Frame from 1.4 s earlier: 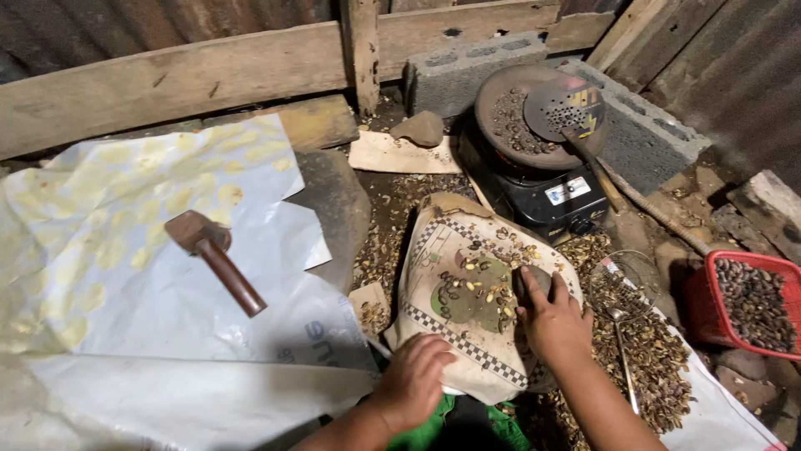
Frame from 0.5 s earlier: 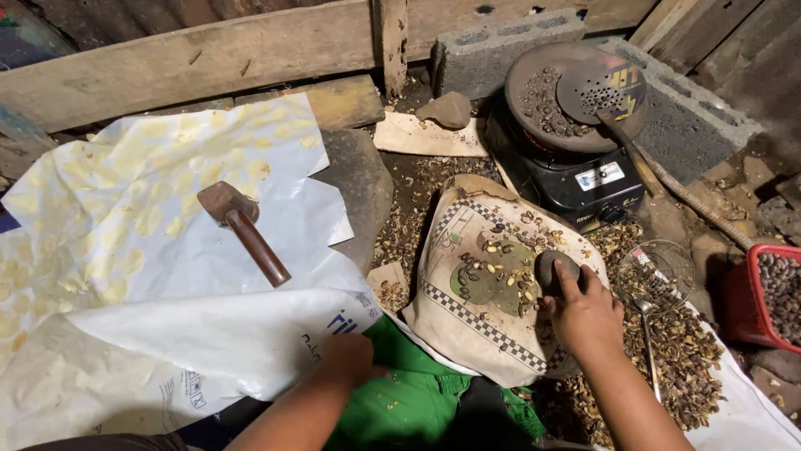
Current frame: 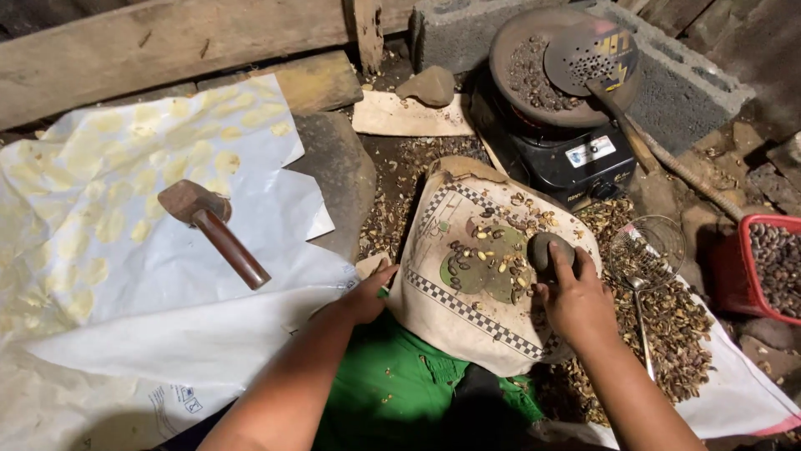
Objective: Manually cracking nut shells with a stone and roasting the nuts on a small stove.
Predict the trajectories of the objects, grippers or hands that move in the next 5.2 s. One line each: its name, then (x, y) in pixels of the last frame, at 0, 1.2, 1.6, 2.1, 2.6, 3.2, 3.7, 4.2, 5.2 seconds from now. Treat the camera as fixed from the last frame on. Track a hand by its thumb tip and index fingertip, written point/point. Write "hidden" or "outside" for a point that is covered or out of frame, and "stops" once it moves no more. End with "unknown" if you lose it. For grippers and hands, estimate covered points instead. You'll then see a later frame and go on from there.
short-handled metal hammer: (210, 225) (210, 225) (210, 225) (210, 225) (210, 225) (210, 225) (258, 201) (236, 54) (221, 94)
left hand: (386, 297)/(398, 266) (465, 254)/(468, 251) (471, 257)/(474, 255) (460, 286)/(459, 281) (456, 269)/(469, 277) (352, 151)/(370, 148) (216, 166)/(228, 166) (274, 146)/(276, 152) (237, 150)/(241, 129)
right hand: (539, 285)/(555, 242) (506, 273)/(501, 270) (487, 247)/(483, 239) (496, 263)/(489, 252) (500, 264)/(501, 263) (408, 199)/(404, 183) (268, 221)/(287, 200) (248, 92)/(269, 90) (239, 116)/(262, 104)

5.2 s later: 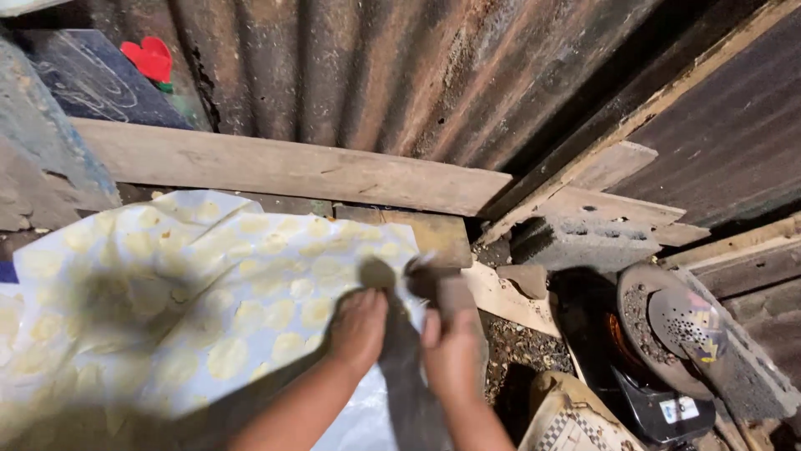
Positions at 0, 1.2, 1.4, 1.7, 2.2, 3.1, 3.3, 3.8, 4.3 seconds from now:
short-handled metal hammer: (448, 301) (461, 339) (406, 341) (409, 345) (420, 345) (407, 328) (400, 345) (392, 381) (396, 361)
left hand: (379, 311)/(390, 291) (375, 339)/(374, 335) (336, 339)/(336, 324) (331, 342)/(341, 332) (356, 345)/(363, 330) (311, 344)/(311, 335) (353, 367)/(350, 361) (325, 355)/(328, 336) (330, 363)/(315, 315)
right hand: (433, 309)/(455, 302) (437, 356)/(450, 350) (398, 358)/(425, 343) (399, 362)/(423, 357) (410, 355)/(430, 345) (398, 345)/(420, 342) (397, 355)/(417, 356) (383, 397)/(407, 388) (389, 375)/(411, 369)

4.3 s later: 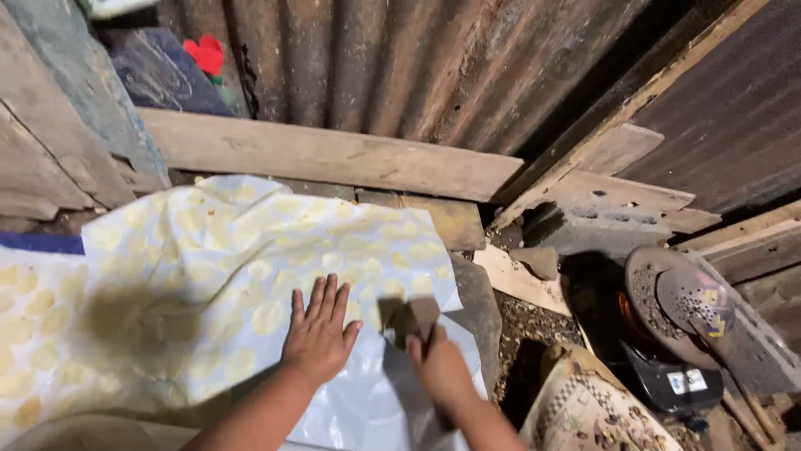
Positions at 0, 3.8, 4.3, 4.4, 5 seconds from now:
short-handled metal hammer: (419, 324) hidden (449, 362) stops
right hand: (412, 339)/(432, 336) (719, 408)/(718, 384) (719, 397)/(725, 395) (744, 433)/(747, 430) outside

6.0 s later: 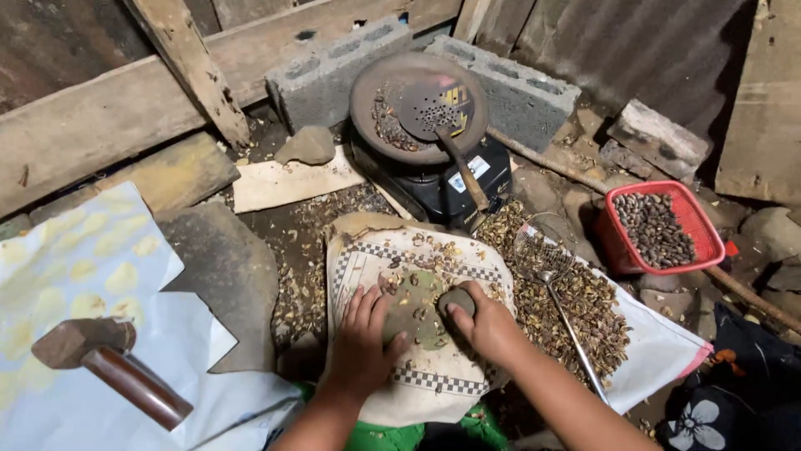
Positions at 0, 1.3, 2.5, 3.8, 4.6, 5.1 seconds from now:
round grey stone: (457, 304) (421, 332) (442, 307) (412, 318) (416, 311) (408, 307)
left hand: (401, 337)/(386, 299) (399, 326)/(403, 305) (393, 324)/(392, 312) (395, 326)/(393, 314) (385, 330)/(385, 312) (395, 327)/(389, 307)
right hand: (449, 311)/(458, 289) (422, 352)/(420, 322) (438, 315)/(450, 292) (418, 335)/(419, 305) (414, 317)/(425, 296) (413, 327)/(415, 292)

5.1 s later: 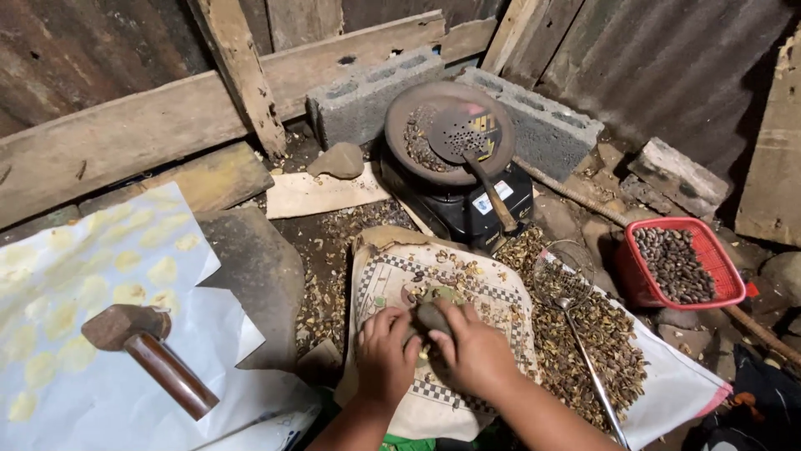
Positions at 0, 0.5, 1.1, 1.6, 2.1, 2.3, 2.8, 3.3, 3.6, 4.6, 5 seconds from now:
round grey stone: (432, 318) (430, 322) (427, 311) (438, 331) (427, 310) (428, 307) (432, 325) (422, 307) (417, 319) (425, 320) (479, 304)
left hand: (415, 338)/(410, 318) (402, 333)/(402, 319) (397, 334)/(401, 318) (416, 330)/(412, 320) (393, 336)/(396, 320) (394, 330)/(394, 319) (407, 327)/(405, 317) (384, 340)/(388, 326) (390, 330)/(397, 315) (404, 342)/(403, 310) (410, 301)/(413, 294)
right hand: (435, 338)/(438, 305) (433, 338)/(441, 315) (425, 328)/(430, 296) (439, 347)/(434, 316) (427, 322)/(436, 295) (427, 316)/(437, 292) (441, 352)/(426, 319) (423, 325)/(427, 297) (426, 337)/(425, 311) (435, 342)/(430, 312) (478, 313)/(489, 291)

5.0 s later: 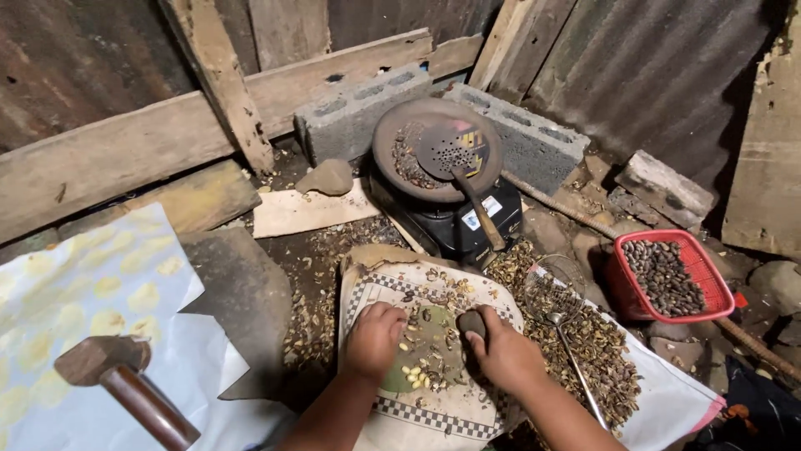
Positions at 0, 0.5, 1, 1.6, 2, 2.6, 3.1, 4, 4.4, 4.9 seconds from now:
round grey stone: (472, 324) (436, 314) (435, 312) (406, 318) (465, 308) (435, 324) (448, 317) (427, 311) (442, 300) (428, 274)
left hand: (402, 322)/(404, 315) (412, 324)/(414, 317) (409, 333)/(414, 321) (388, 348)/(379, 316) (424, 322)/(418, 314) (428, 364)/(398, 315) (412, 333)/(407, 306) (431, 364)/(400, 313) stops
right hand: (470, 334)/(481, 310) (444, 335)/(449, 304) (441, 329)/(439, 303) (413, 329)/(408, 300) (461, 317)/(473, 289) (443, 336)/(444, 303) (448, 331)/(459, 307) (434, 325)/(436, 297) (439, 313)/(450, 290) (431, 286)/(437, 263)

